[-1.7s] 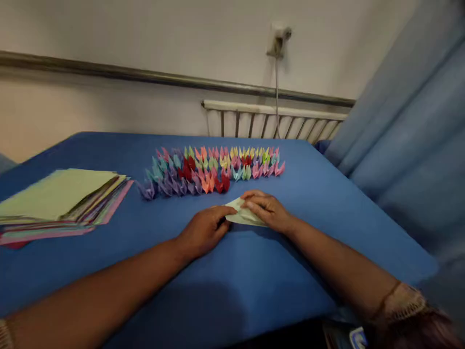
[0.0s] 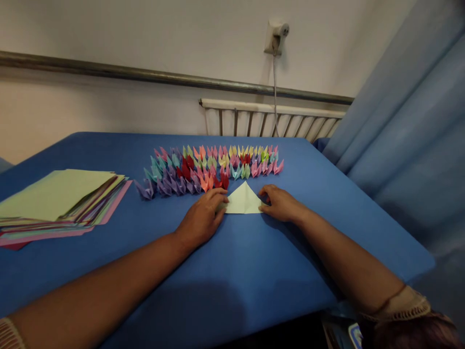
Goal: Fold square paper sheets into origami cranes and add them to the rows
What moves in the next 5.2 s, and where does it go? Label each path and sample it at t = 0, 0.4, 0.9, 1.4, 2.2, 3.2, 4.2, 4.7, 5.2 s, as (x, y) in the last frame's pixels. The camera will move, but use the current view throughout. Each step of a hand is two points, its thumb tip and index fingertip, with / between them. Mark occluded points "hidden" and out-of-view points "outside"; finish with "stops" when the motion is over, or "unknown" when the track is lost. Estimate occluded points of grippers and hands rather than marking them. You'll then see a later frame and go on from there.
pale green origami paper sheet: (244, 201) (243, 202) (237, 204) (238, 210) (243, 201) stops
left hand: (225, 210)/(231, 204) (230, 216)/(233, 216) (233, 213)/(228, 190) (233, 213)/(231, 216) (227, 208)/(228, 199) (240, 266)/(225, 222) (244, 250)/(241, 213) (242, 248)/(240, 213) (237, 232)/(238, 212)
right hand: (261, 207)/(259, 197) (249, 208)/(259, 198) (248, 211)/(256, 206) (246, 210)/(251, 218) (252, 197)/(254, 199) (237, 236)/(236, 210) (235, 217)/(243, 194) (252, 199)/(256, 185) (249, 200)/(250, 192)

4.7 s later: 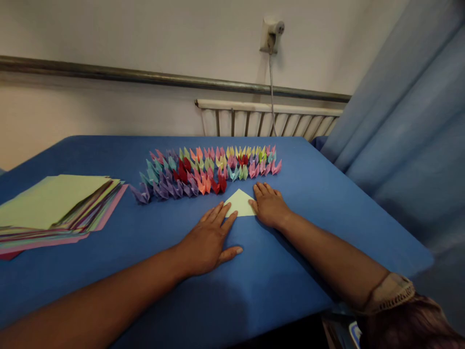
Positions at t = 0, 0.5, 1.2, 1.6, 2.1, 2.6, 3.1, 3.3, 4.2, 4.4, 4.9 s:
pale green origami paper sheet: (239, 205) (241, 205) (235, 201) (243, 214) (250, 215) (242, 207) (241, 207) (242, 207) (238, 207) stops
left hand: (242, 251)/(239, 215) (235, 234)/(237, 214) (228, 210)/(224, 207) (232, 213)/(227, 209) (229, 225)/(239, 218) (229, 217)/(231, 216) (226, 217)/(223, 213) (227, 223)/(239, 211) (225, 210)/(218, 190) (226, 207)/(219, 195) (224, 206)/(221, 207)
right hand: (251, 200)/(255, 186) (248, 201)/(248, 194) (256, 217)/(248, 203) (259, 205)/(260, 197) (267, 204)/(260, 192) (259, 238)/(246, 210) (254, 207)/(257, 192) (254, 209)/(257, 193) (248, 205)/(254, 198) (250, 204)/(256, 198) (248, 199)/(246, 201)

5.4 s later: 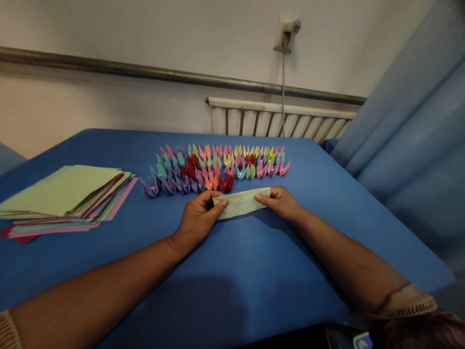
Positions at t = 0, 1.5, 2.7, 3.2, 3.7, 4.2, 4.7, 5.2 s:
pale green origami paper sheet: (241, 203) (244, 209) (243, 209) (246, 207) (242, 208) (243, 207) (244, 207) (249, 213)
left hand: (229, 202)/(226, 201) (245, 242)/(250, 212) (237, 245)/(224, 211) (240, 233)/(249, 206) (245, 245)/(238, 208) (238, 230)/(246, 215) (235, 227)/(244, 212) (233, 224)/(241, 221)
right hand: (255, 198)/(251, 201) (257, 200)/(257, 192) (254, 231)/(265, 209) (254, 205)/(255, 189) (247, 213)/(249, 195) (254, 208)/(259, 199) (255, 207)/(258, 200) (261, 215)/(253, 206)

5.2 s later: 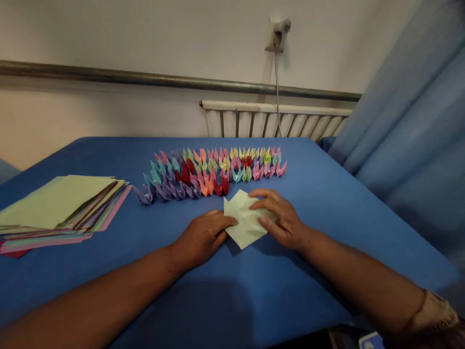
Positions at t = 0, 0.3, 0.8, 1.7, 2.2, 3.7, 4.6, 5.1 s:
pale green origami paper sheet: (246, 218) (248, 223) (248, 217) (246, 209) stops
left hand: (230, 230)/(238, 226) (228, 227)/(237, 225) (229, 222)/(235, 214) (232, 218)/(236, 212) (244, 247)/(251, 218) (249, 253)/(245, 210) (248, 253)/(246, 213) (243, 238)/(241, 211)
right hand: (257, 220)/(249, 211) (264, 199)/(260, 192) (265, 221)/(257, 210) (263, 209)/(269, 214) (256, 214)/(257, 194) (234, 235)/(238, 206) (255, 205)/(256, 183) (263, 199)/(266, 191)

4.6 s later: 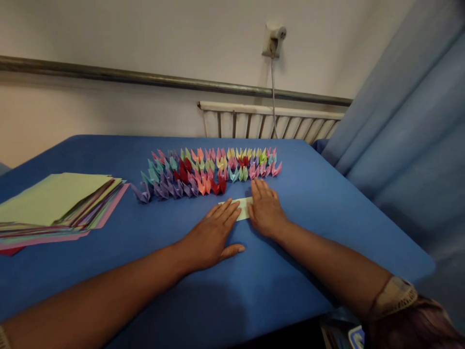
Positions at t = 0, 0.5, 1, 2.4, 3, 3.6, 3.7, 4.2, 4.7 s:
pale green origami paper sheet: (241, 208) (244, 207) (243, 208) (237, 203) (237, 203) (237, 200) (239, 203) (239, 213) (242, 215)
left hand: (244, 249)/(242, 211) (239, 235)/(237, 209) (235, 228)/(237, 209) (224, 204)/(225, 206) (225, 207)/(224, 210) (223, 206)/(225, 206) (225, 209)/(227, 206) (234, 218)/(235, 214) (233, 219)/(232, 216)
right hand: (251, 203)/(253, 183) (259, 198)/(262, 191) (253, 192)/(256, 193) (251, 201)/(249, 200) (249, 208)/(244, 204) (250, 207)/(246, 206) (250, 207)/(245, 207) (239, 219)/(244, 222) (238, 226)/(237, 228)

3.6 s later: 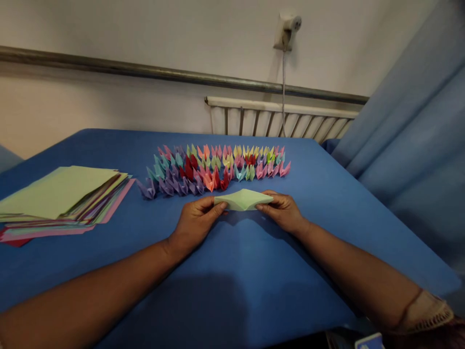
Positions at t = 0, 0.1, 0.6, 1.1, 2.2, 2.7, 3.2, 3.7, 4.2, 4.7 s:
pale green origami paper sheet: (243, 200) (245, 203) (245, 213) (248, 216) (246, 221) (241, 218) (243, 223) (247, 220) stops
left hand: (229, 205)/(231, 205) (231, 208)/(233, 205) (240, 218)/(241, 215) (239, 219)/(239, 216) (239, 218)/(234, 211) (232, 207)/(229, 200) (234, 210)/(232, 204) (244, 240)/(250, 219) (240, 227)/(242, 228) (239, 219)/(236, 220)
right hand: (257, 208)/(253, 206) (257, 208)/(252, 207) (245, 219)/(250, 222) (244, 227)/(242, 229) (246, 220)/(246, 217) (247, 215)/(246, 223) (248, 213)/(252, 216) (255, 211)/(255, 207) (250, 235)/(252, 227) (255, 225)/(259, 227)

